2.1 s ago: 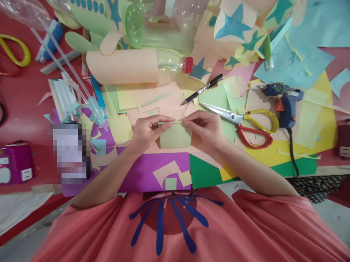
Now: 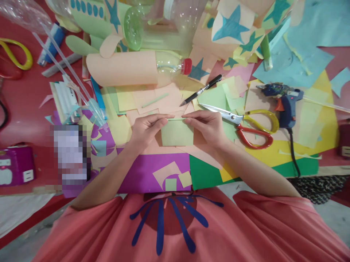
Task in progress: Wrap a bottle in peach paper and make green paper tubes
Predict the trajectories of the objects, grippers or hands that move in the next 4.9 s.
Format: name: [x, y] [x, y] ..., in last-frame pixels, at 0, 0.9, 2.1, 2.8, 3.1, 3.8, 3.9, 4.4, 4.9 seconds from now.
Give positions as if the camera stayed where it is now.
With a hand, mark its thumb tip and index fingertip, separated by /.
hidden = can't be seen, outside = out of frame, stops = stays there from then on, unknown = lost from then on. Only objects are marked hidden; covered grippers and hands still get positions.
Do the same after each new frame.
left hand: [171, 119]/[173, 118] [167, 125]/[170, 125] [174, 126]/[179, 126] [174, 127]/[177, 125] stops
right hand: [182, 121]/[182, 119] [180, 124]/[182, 123] [177, 126]/[180, 128] [178, 126]/[178, 124] [179, 125]/[179, 126] [179, 127]/[178, 126] [179, 127]/[178, 127] [179, 126]/[176, 121] [180, 124]/[177, 125]

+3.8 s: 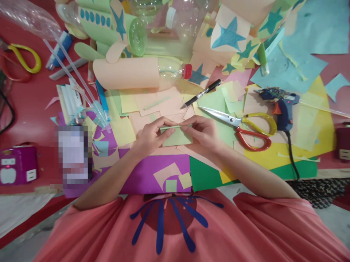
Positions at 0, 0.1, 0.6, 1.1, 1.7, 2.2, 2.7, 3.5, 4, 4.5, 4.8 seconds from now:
light green paper sheet / tube: [177, 135] [177, 135] [177, 133] [178, 134] [177, 133] [176, 131] [177, 130] [183, 129] [184, 135] stops
left hand: [175, 129]/[175, 127] [175, 128]/[175, 127] [174, 126]/[176, 125] [175, 128]/[176, 125] [174, 126]/[176, 126] [175, 125]/[176, 125] [174, 126]/[175, 125] [177, 138]/[177, 129] [184, 158]/[186, 121] [183, 154]/[183, 116] [181, 148]/[186, 120]
right hand: [180, 128]/[179, 128] [180, 128]/[179, 128] [180, 127]/[177, 123] [181, 126]/[178, 127] [181, 126]/[179, 126] [182, 127]/[182, 128] [181, 126]/[181, 125] [183, 123]/[187, 131] [181, 131]/[180, 135] [180, 129]/[187, 141] [178, 132]/[186, 141]

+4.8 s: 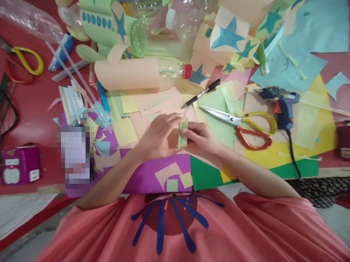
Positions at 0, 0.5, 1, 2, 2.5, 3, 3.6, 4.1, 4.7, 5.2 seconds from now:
light green paper sheet / tube: [183, 133] [183, 133] [182, 133] [178, 132] [175, 129] [174, 128] [171, 126] stops
blue hot glue gun: [283, 103] [283, 103] [283, 103] [283, 103] [283, 103] [311, 94] [218, 108] [213, 112] [213, 115] [213, 116]
left hand: [182, 148]/[186, 120] [185, 153]/[184, 114] [185, 153]/[183, 117] [179, 132]/[175, 133] [175, 128]/[171, 129] [175, 129]/[170, 128] [175, 125]/[168, 126] [176, 126]/[168, 126] stops
right hand: [179, 132]/[187, 140] [176, 136]/[185, 140] [177, 135]/[185, 140] [174, 135]/[186, 142] [281, 123]/[287, 117] [293, 113]/[300, 107] [215, 121]/[211, 119] [204, 123]/[207, 126] [200, 126]/[207, 129] [200, 126]/[207, 129]

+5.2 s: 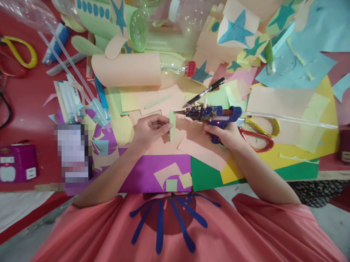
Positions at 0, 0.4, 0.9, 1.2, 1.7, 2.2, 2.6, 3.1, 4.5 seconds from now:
light green paper sheet / tube: [172, 127] [171, 126] [170, 123] [169, 123] [168, 121] [165, 118] [161, 115] [159, 113] [165, 120]
blue hot glue gun: [217, 118] [215, 119] [214, 120] [213, 121] [211, 123] [210, 124] [208, 125] [208, 126] [286, 101]
left hand: [179, 127]/[169, 126] [177, 126]/[169, 126] [174, 124]/[167, 124] [173, 123]/[166, 123] [170, 121]/[163, 121] [168, 118]/[160, 119] [164, 114]/[157, 116] [160, 111]/[154, 114] [167, 119]/[159, 120]
right hand: [201, 127]/[208, 130] [200, 129]/[207, 130] [200, 130]/[206, 131] [199, 131]/[205, 131] [198, 132]/[201, 133] [199, 134]/[197, 133] [198, 137]/[194, 133] [198, 138]/[193, 133] [286, 96]/[288, 108]

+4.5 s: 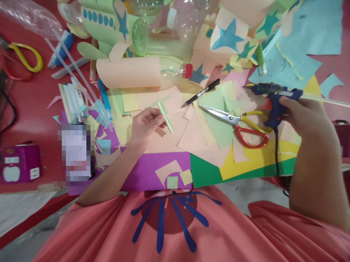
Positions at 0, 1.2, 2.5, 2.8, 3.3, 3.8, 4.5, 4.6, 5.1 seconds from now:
light green paper sheet / tube: [166, 118] [176, 122] [179, 127] stops
left hand: [167, 117]/[160, 118] [179, 127]/[171, 125] [181, 131]/[178, 129] [178, 129]/[174, 126] [176, 126]/[171, 121] [175, 125]/[165, 111] [177, 130]/[175, 121] [178, 130]/[177, 126] [178, 130]/[177, 127]
right hand: [278, 95]/[280, 106] [182, 126]/[184, 125] [179, 130]/[178, 128] [182, 127]/[183, 127] [182, 126]/[184, 126] [182, 126]/[184, 126] [182, 127]/[182, 128] [181, 127]/[181, 128] [181, 131]/[177, 123]

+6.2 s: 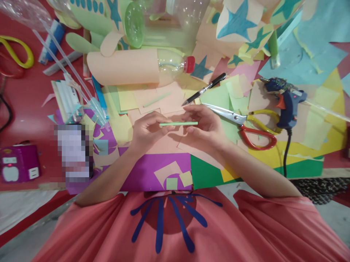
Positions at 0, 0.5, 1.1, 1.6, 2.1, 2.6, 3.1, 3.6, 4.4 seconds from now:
left hand: [177, 130]/[172, 127] [173, 126]/[170, 124] [173, 128]/[174, 126] [174, 130]/[175, 124] [175, 130]/[176, 124] [174, 126]/[175, 123] [173, 126]/[174, 121] [178, 131]/[178, 126] [176, 131]/[179, 125]
right hand: [185, 131]/[184, 112] [187, 124]/[191, 121] [183, 130]/[181, 126] [185, 130]/[182, 127] [185, 127]/[184, 124] [185, 126]/[181, 123] [190, 120]/[188, 115] [182, 131]/[176, 128] [182, 129]/[176, 127]

